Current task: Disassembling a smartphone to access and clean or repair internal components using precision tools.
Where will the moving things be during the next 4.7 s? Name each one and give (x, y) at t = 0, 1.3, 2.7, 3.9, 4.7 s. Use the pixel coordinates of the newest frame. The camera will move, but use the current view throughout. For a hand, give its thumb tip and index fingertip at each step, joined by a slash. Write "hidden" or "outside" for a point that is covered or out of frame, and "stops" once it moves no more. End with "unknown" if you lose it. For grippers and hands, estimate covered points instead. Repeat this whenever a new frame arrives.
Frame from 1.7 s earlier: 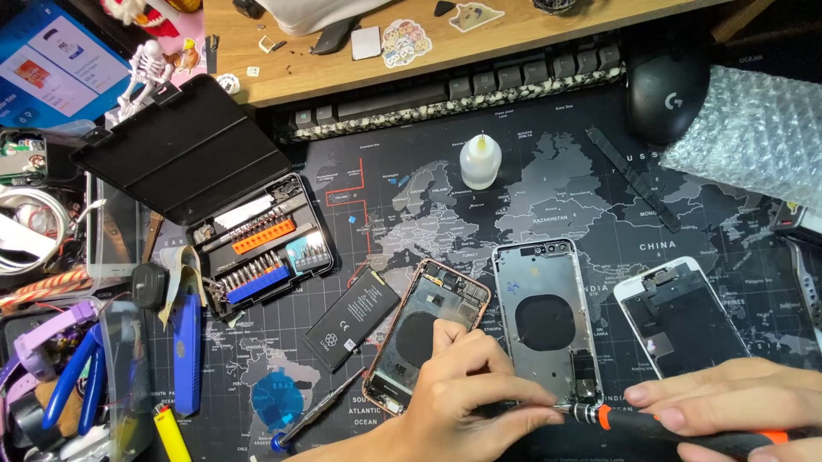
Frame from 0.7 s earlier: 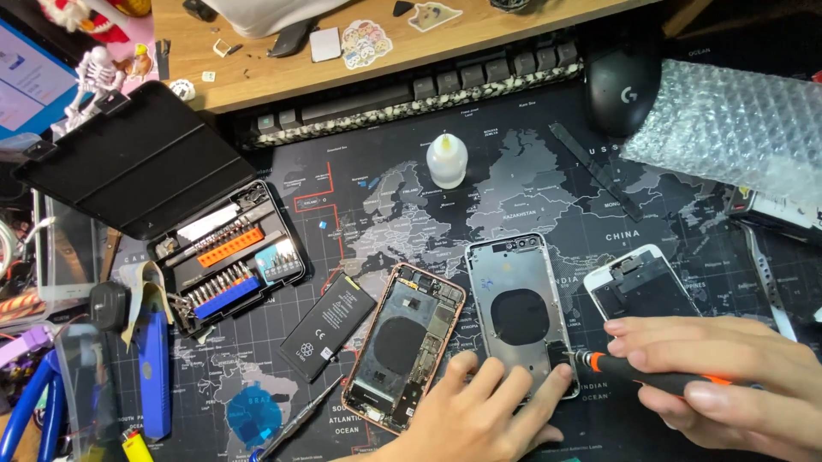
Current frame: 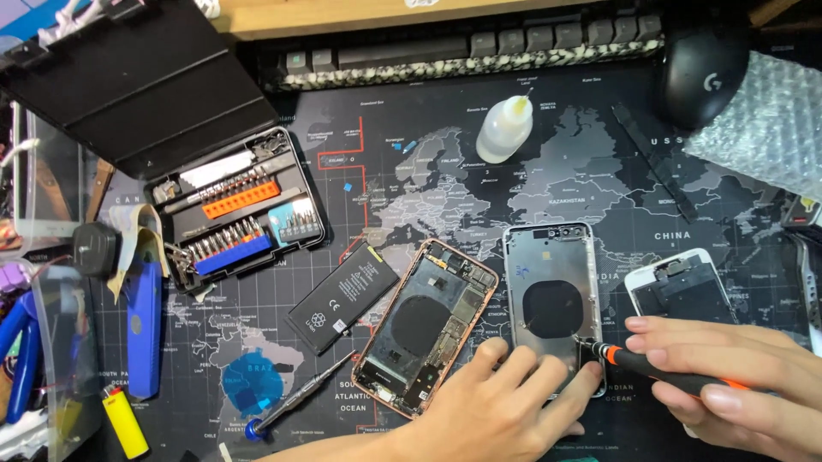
orange and black screwdriver: (674, 375) (637, 366) (656, 390) (779, 376) (597, 381)
rose gold phone housing with logic board: (425, 329) (425, 329) (425, 329) (425, 329) (440, 315)
left hand: (589, 412)/(593, 364) (587, 409)/(594, 363) (587, 407)/(596, 365) (520, 350)/(510, 345) (387, 387)/(393, 372)
right hand: (669, 410)/(663, 370) (693, 422)/(676, 401) (656, 450)/(656, 406) (771, 393)/(764, 362) (599, 323)/(619, 359)

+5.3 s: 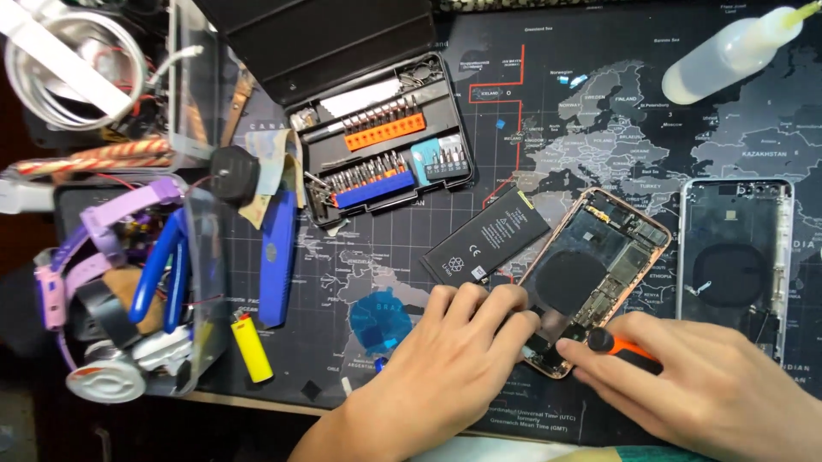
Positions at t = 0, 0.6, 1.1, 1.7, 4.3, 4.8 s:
orange and black screwdriver: (632, 353) (617, 373) (613, 375) (615, 382) outside outside
left hand: (508, 339)/(531, 321) (517, 318)/(510, 332) (536, 312)/(521, 326) (532, 306)/(527, 320) (451, 340)/(445, 324) (473, 347)/(459, 328)
right hand: (591, 381)/(571, 342) (588, 397)/(585, 372) (595, 390)/(583, 372) (603, 393)/(609, 392) outside outside

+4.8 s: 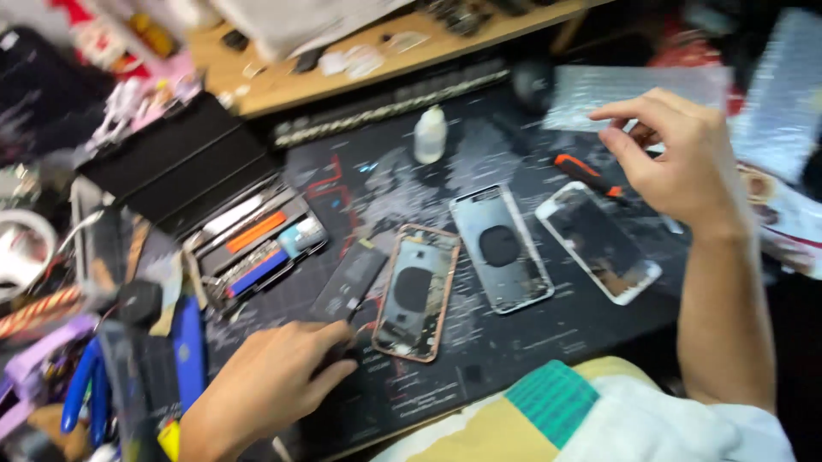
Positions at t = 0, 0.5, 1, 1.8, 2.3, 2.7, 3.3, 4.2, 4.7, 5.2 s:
curved metal tweezers: (665, 218) (635, 173) (511, 307) (453, 345) (451, 345) (452, 345) (449, 344) (452, 351) (451, 362) (444, 356)
small silver screwdriver with blue cap: hidden hidden (270, 366) (281, 398) stops
left hand: (351, 367)/(338, 358) (329, 346)/(306, 332) (390, 350)/(391, 323) (403, 364)/(386, 318) (403, 349)/(385, 321) (404, 351)/(386, 323) (405, 356)/(382, 326) (397, 346)/(383, 325) (404, 355)/(389, 322) (405, 358)/(388, 324)
right hand: (605, 131)/(594, 120) (643, 194)/(647, 183) (545, 310)/(541, 308) (453, 348)/(461, 333) (453, 346)/(461, 334) (454, 347)/(461, 335) (451, 348)/(456, 331) (453, 352)/(460, 338) (448, 367)/(455, 345) (440, 357)/(446, 337)

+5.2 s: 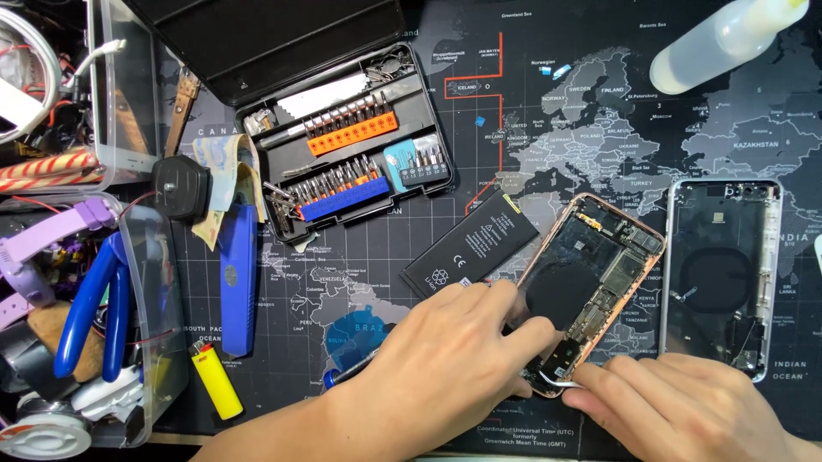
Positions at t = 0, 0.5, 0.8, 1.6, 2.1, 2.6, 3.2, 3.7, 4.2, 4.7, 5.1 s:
rose gold phone housing with logic board: (582, 295) (581, 297) (580, 298) (584, 295) (584, 289) (585, 289) (590, 286) (591, 276) (588, 268) (596, 269) (601, 273)
curved metal tweezers: (565, 384) (565, 385) (565, 385) (576, 387) (569, 380) (568, 375) (569, 370) (571, 369) (572, 376) (576, 387) (571, 418)
left hand: (524, 381)/(525, 341) (519, 383)/(524, 341) (519, 382)/(522, 344) (514, 348)/(519, 336) (523, 323)/(519, 336) (514, 320)/(527, 330) (515, 314)/(536, 326) (514, 304)/(532, 317) (522, 306)/(530, 314) (529, 312)/(536, 310) (535, 319)/(537, 320)
right hand: (569, 393)/(587, 372) (568, 394)/(584, 373) (566, 395)/(583, 375) (583, 399)/(595, 379) (578, 393)/(589, 374) (572, 390)/(589, 369) (574, 385)/(592, 365) (578, 390)/(593, 364) (576, 398)/(594, 370) (584, 439)/(589, 374) outside/(588, 403)

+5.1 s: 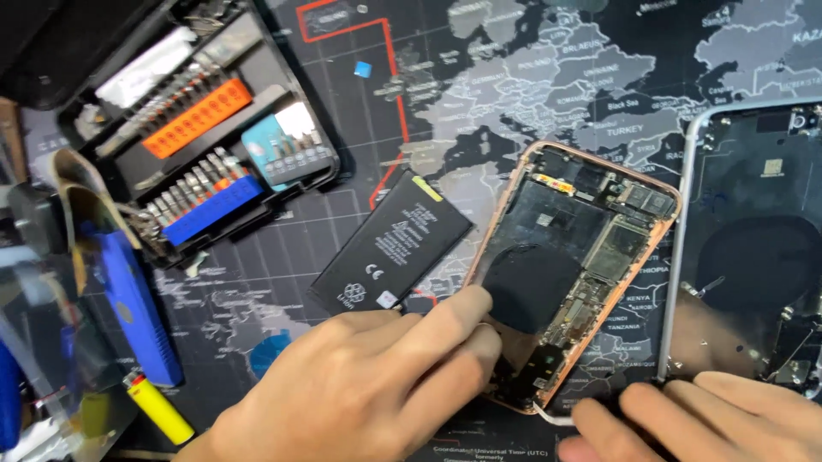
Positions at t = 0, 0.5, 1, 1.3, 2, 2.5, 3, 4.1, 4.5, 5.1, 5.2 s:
rose gold phone housing with logic board: (563, 280) (565, 283) (596, 336) (598, 331) (600, 310) (600, 307) (591, 306) (550, 285) (539, 305) (534, 329) (534, 329)
curved metal tweezers: (560, 420) (555, 408) hidden hidden hidden hidden hidden (618, 429) stops
left hand: (461, 357)/(472, 351) (483, 395)/(480, 364) outside/(436, 442) (446, 452)/(435, 435) (469, 417)/(454, 418) (479, 408)/(451, 414) (482, 408)/(457, 407) (510, 449)/(467, 371) outside/(472, 383) outside unknown
right hand: outside/(580, 405) (587, 442)/(572, 377) (584, 423)/(602, 405) (582, 431)/(606, 393) (627, 438)/(618, 380) (641, 429)/(610, 379) (609, 422)/(602, 380) (579, 440)/(556, 372) (603, 453)/(556, 416) outside outside

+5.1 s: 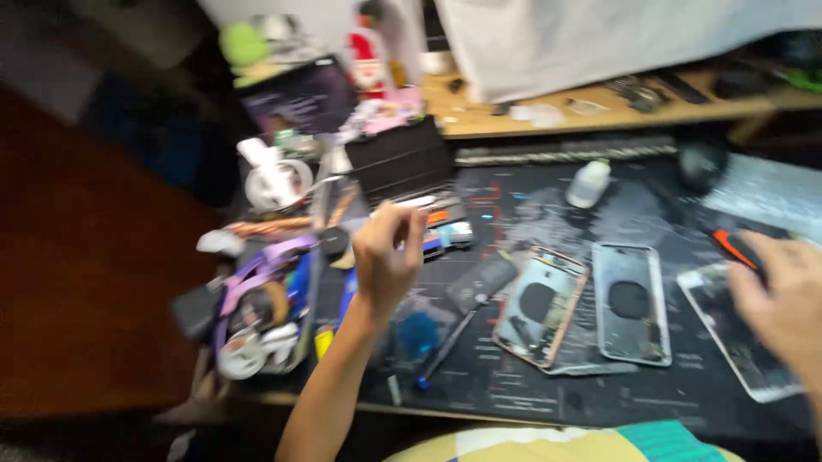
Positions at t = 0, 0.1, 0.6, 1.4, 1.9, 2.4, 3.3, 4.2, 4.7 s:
orange and black screwdriver: (738, 253) (738, 247) (687, 219) (587, 243) (667, 205) (633, 216) (483, 229) (434, 223) (431, 224)
left hand: (418, 212)/(417, 231) (385, 198)/(391, 210) (442, 231)/(439, 233) (509, 291)/(512, 272) (489, 255)/(481, 253) (503, 223)/(495, 228) (409, 255)/(398, 238) (405, 251)/(399, 240) (410, 252)/(406, 245)
right hand: (732, 268)/(739, 235) (747, 265)/(757, 237) (668, 248)/(693, 175) (572, 265)/(622, 227) (651, 215)/(704, 178) (619, 231)/(672, 160) (479, 240)/(468, 232) (427, 237)/(424, 227) (422, 238)/(425, 231)

